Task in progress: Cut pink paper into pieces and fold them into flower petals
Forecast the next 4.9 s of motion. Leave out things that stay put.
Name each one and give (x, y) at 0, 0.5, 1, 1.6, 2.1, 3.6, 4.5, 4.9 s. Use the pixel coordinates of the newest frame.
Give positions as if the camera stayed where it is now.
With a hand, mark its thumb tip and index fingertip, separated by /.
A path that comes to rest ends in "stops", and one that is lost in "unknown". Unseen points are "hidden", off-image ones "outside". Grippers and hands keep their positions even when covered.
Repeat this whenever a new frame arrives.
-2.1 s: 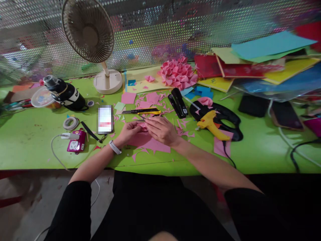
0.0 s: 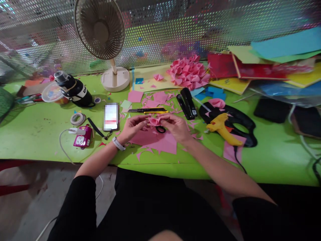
folded pink paper flower: (154, 121) (153, 122) (153, 124) (153, 121) (154, 122) (154, 128) stops
left hand: (148, 122)/(151, 116) (148, 122)/(150, 117) (149, 127)/(153, 120) (148, 122)/(151, 119) (148, 124)/(151, 120) (146, 127)/(153, 124) (149, 129)/(153, 124) (150, 139)/(154, 123)
right hand: (159, 122)/(157, 119) (159, 122)/(157, 120) (157, 124)/(154, 123) (163, 119)/(159, 115) (162, 119)/(159, 116) (156, 128)/(151, 125) (154, 128)/(151, 128) (154, 134)/(147, 122)

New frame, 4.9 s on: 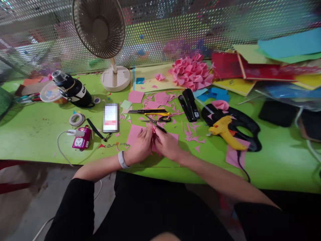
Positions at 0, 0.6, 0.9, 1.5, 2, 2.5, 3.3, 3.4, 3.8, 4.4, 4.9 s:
folded pink paper flower: (153, 130) (153, 128) (155, 126) (155, 124) (154, 124) (154, 124) (148, 122) stops
left hand: (150, 141)/(154, 125) (150, 132)/(154, 122) (151, 129)/(154, 128) (151, 128)/(151, 122) (151, 126)/(150, 123) (152, 126)/(151, 125) (144, 125)/(141, 128) (143, 125)/(141, 128) (142, 120)/(137, 121) (158, 119)/(155, 119) (176, 119)/(179, 117)
right hand: (154, 137)/(147, 124) (157, 132)/(150, 124) (157, 129)/(153, 131) (157, 127)/(157, 122) (159, 127)/(156, 122) (157, 126)/(155, 121) (170, 113)/(172, 113) (175, 110)/(176, 112) (184, 126)/(185, 123) (189, 125)/(184, 126) (190, 125)/(186, 127)

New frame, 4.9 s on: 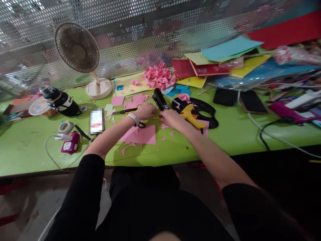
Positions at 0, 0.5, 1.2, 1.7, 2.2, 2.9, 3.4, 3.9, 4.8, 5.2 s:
right hand: (163, 118)/(161, 120) (164, 119)/(161, 119) (164, 122)/(160, 119) (163, 122)/(160, 118) (164, 119)/(160, 119) (160, 118)/(159, 118) (159, 116)/(155, 109) (155, 117)/(154, 108) (146, 120)/(142, 111) (144, 120)/(142, 109)

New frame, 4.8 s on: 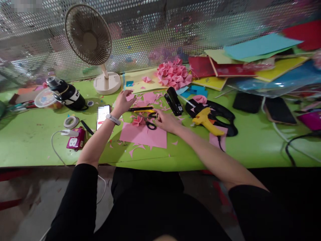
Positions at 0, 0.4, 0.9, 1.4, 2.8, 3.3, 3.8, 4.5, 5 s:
folded pink paper flower: (138, 120) (138, 120) (138, 120) (138, 120) (138, 120) (138, 120) (139, 121) (137, 116) (135, 115)
black-handled scissors: (148, 121) (148, 121) (148, 121) (148, 121) (148, 121) (148, 121) (149, 121) (157, 120) (158, 118)
left hand: (135, 99)/(133, 93) (133, 100)/(130, 94) (125, 103)/(124, 98) (131, 115)/(131, 114) (131, 117)/(133, 117) (135, 119)/(135, 119) (136, 124)/(138, 121) (134, 120)/(135, 119) (132, 119)/(132, 113)
right hand: (156, 120)/(153, 109) (154, 120)/(153, 108) (162, 112)/(158, 108) (158, 114)/(161, 115) (140, 95)/(140, 96) (150, 111)/(151, 112) (154, 120)/(153, 117) (163, 119)/(163, 118) (163, 118)/(162, 115)

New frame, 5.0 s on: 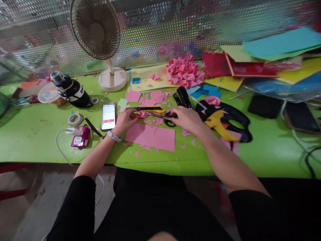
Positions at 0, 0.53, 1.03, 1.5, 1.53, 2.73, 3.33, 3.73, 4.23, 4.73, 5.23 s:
thin pink paper strip: hidden hidden hidden hidden hidden hidden (184, 121) (181, 121) (161, 124) (159, 128) (162, 128)
left hand: (138, 119)/(138, 112) (123, 105)/(126, 102) (131, 110)/(133, 109) (127, 106)/(128, 106) (127, 106)/(128, 106) (130, 111)/(132, 107) (159, 154)/(164, 136) (160, 145)/(164, 129) (161, 136)/(160, 126) (159, 133)/(158, 128) (160, 134)/(161, 131)
right hand: (171, 118)/(171, 115) (178, 109)/(177, 109) (168, 125)/(168, 124) unknown

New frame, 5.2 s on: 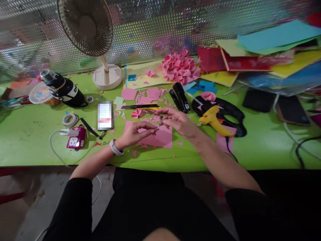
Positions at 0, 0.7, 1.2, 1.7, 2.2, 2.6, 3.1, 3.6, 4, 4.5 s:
thin pink paper strip: (159, 126) (157, 136) (157, 134) (155, 131) (156, 136) (156, 135) (157, 135) (157, 135) (158, 133) (158, 136)
left hand: (156, 132)/(157, 129) (153, 139)/(154, 138) (151, 138)/(150, 138) (150, 134)/(149, 133) (151, 139)/(151, 138) (152, 139)/(151, 139) (152, 140)/(151, 139) (151, 138)/(151, 137) (155, 136)/(155, 135) (137, 119)/(136, 119)
right hand: (160, 121)/(155, 115) (160, 138)/(162, 139) (166, 135)/(165, 136) (171, 112)/(170, 113) (169, 108)/(168, 107) (169, 106)/(167, 108) (164, 102)/(162, 104) (174, 110)/(172, 111) (165, 105)/(163, 107) (168, 112)/(167, 113)

